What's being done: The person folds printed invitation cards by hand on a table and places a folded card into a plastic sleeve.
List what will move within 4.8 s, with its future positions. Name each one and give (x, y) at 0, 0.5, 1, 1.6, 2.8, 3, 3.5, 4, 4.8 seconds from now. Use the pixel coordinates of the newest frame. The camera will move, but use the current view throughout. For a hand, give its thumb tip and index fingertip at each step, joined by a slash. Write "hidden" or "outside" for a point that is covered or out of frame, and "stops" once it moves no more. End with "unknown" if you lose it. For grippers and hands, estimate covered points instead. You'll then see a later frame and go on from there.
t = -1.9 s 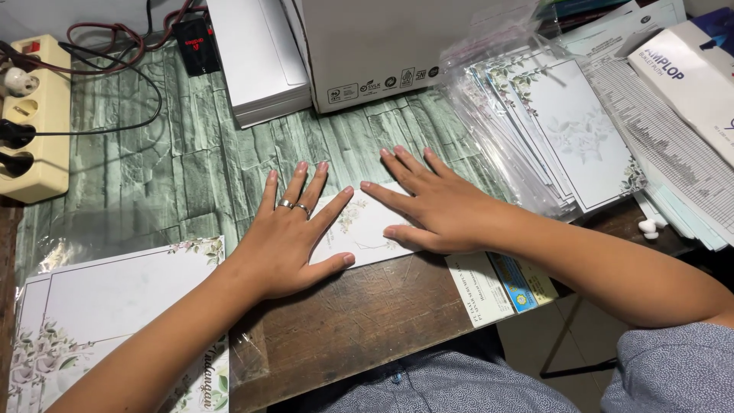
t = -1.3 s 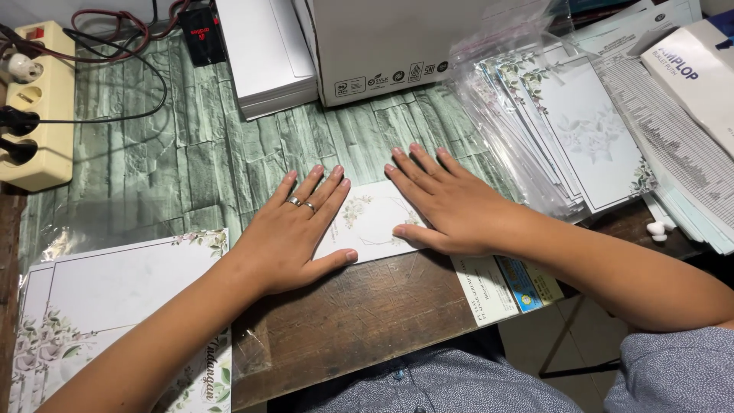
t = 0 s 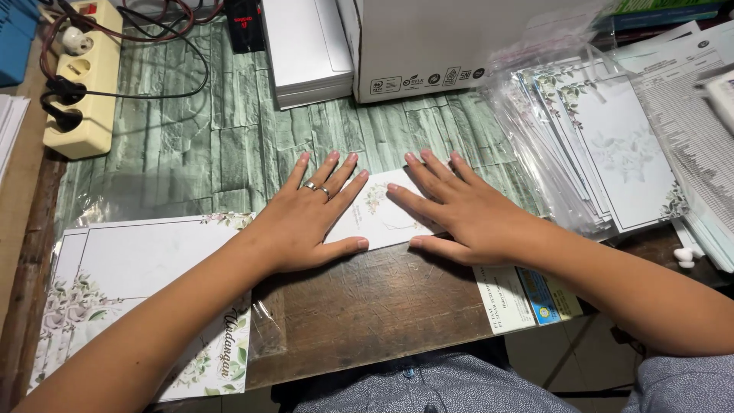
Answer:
folded floral invitation card: (385, 210) (390, 207) (389, 197) (389, 187) (397, 192) (399, 193) (405, 203) (412, 209) (414, 206)
left hand: (368, 247)/(366, 174) (373, 251)/(377, 184) (367, 245)/(359, 170) (363, 218)/(360, 181) (371, 231)/(369, 172) (369, 231)/(370, 172) (365, 238)/(372, 170) (367, 236)/(376, 170) (364, 238)/(373, 160)
right hand: (410, 241)/(398, 185) (412, 236)/(407, 177) (417, 228)/(417, 164) (412, 234)/(410, 170) (418, 218)/(427, 156) (419, 223)/(423, 158) (426, 229)/(440, 146) (425, 232)/(448, 175) (436, 198)/(446, 170)

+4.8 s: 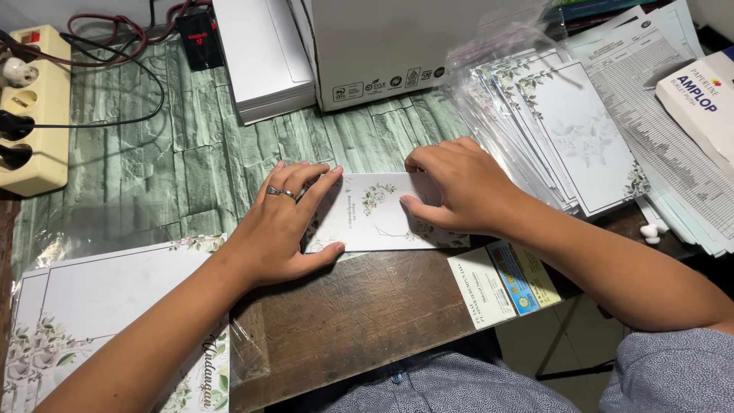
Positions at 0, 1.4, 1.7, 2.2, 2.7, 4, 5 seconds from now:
folded floral invitation card: (385, 211) (365, 161) (371, 175) (366, 188) (366, 191) (366, 190) (366, 196)
left hand: (338, 248)/(340, 169) (341, 228)/(312, 165) (343, 233)/(335, 170) (332, 223)/(340, 213) (342, 229)/(340, 219) (341, 230)/(340, 220) (340, 234)/(340, 184)
right hand: (407, 200)/(413, 172) (419, 158)/(417, 156) (412, 176)/(410, 170) (409, 205)/(407, 189) (402, 213)/(404, 191) stops

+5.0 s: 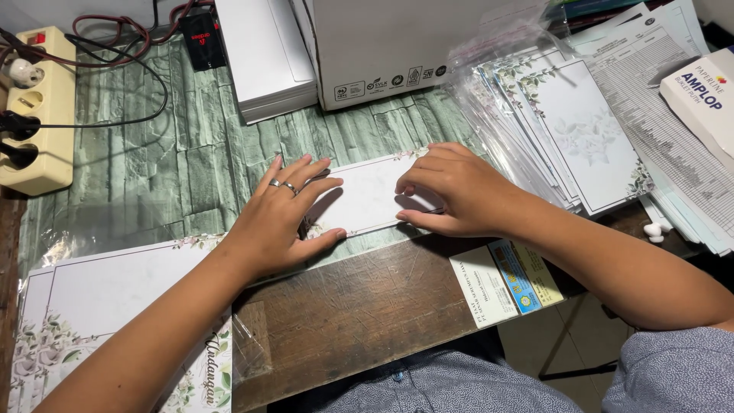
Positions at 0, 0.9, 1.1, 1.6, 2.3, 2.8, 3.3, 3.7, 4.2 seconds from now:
folded floral invitation card: (367, 195) (368, 195) (367, 196) (369, 209) stops
left hand: (341, 233)/(341, 183) (345, 232)/(351, 190) (339, 222)/(347, 180) (349, 238)/(354, 218) (344, 227)/(348, 225) (350, 249)/(348, 225) (351, 250)/(350, 224) (345, 230)/(350, 224) (350, 244)/(347, 224)
right hand: (400, 215)/(405, 193) (395, 223)/(382, 173) (388, 241)/(367, 175) (385, 250)/(375, 174) (394, 241)/(387, 170) stops

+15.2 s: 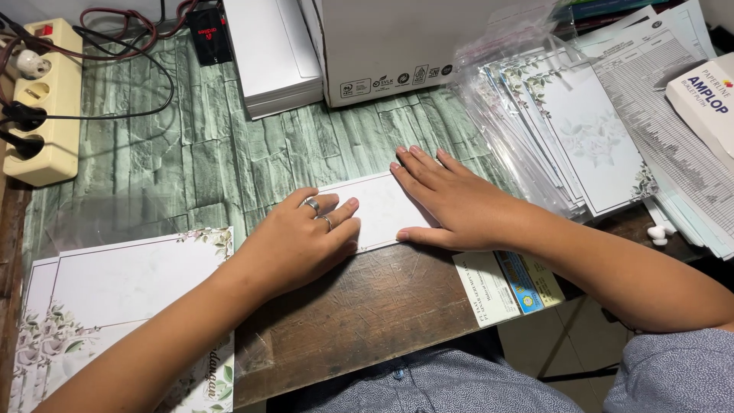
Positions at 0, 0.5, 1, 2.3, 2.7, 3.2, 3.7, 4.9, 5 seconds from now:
folded floral invitation card: (376, 211) (367, 211) (371, 210) (378, 213) (355, 197) (349, 204) stops
clear plastic sleeve: hidden hidden hidden hidden (81, 220) (81, 220) (94, 243) outside outside
left hand: (349, 240)/(353, 228) (363, 297)/(364, 225) (357, 345)/(372, 250) (347, 261)/(354, 204) (248, 277)/(247, 232) (131, 230)/(103, 193) (133, 227)/(106, 232) outside (3, 171)/(3, 157)
right hand: (400, 240)/(392, 172) (399, 267)/(373, 206) (426, 306)/(403, 216) (408, 255)/(400, 184) (385, 240)/(351, 185) (375, 245)/(339, 188) (379, 249)/(345, 190) stops

